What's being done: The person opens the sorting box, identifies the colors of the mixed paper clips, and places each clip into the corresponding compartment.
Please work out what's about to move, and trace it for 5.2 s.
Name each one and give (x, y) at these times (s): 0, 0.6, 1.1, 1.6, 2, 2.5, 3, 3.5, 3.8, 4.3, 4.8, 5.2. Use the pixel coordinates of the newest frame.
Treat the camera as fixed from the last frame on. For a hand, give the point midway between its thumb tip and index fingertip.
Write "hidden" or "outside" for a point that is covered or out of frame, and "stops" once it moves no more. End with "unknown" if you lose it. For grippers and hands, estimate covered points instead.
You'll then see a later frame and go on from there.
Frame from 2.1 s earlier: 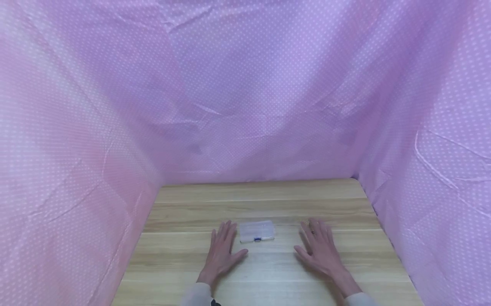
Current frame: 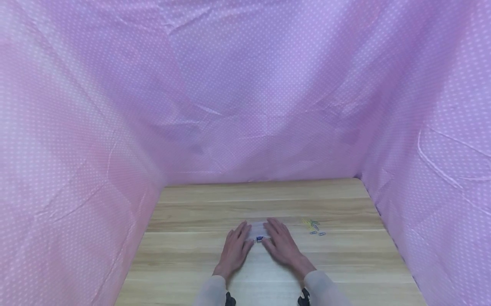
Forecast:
right hand: (262, 235) (261, 236) (258, 239) (258, 239) (259, 238) (259, 238) (259, 238) (259, 237) (259, 238) (259, 239) (260, 240) (259, 244)

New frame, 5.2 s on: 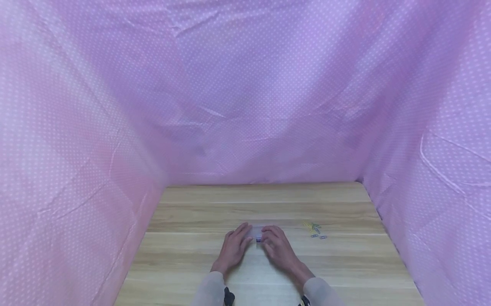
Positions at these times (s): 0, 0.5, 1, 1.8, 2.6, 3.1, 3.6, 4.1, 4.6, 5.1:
right hand: (261, 246) (260, 249) (260, 247) (269, 237) (270, 237) (271, 239) (273, 236) (275, 231) stops

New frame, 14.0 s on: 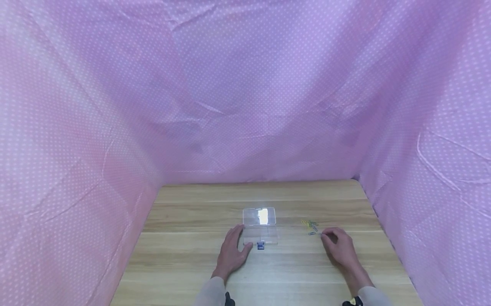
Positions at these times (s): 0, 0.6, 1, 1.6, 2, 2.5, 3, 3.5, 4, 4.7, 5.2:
blue paper clip: (319, 233) (312, 232) (302, 230) (284, 227) (275, 226) (271, 226) stops
right hand: (322, 238) (313, 236) (303, 234) (284, 233) (276, 231) (271, 230) (270, 231) (269, 231) (269, 231) (276, 232) (285, 236)

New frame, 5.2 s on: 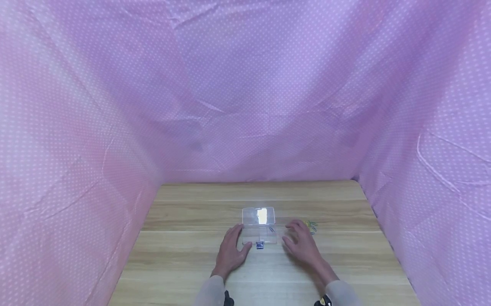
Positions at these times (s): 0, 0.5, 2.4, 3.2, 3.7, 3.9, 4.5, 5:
right hand: (284, 235) (295, 237) (310, 238) stops

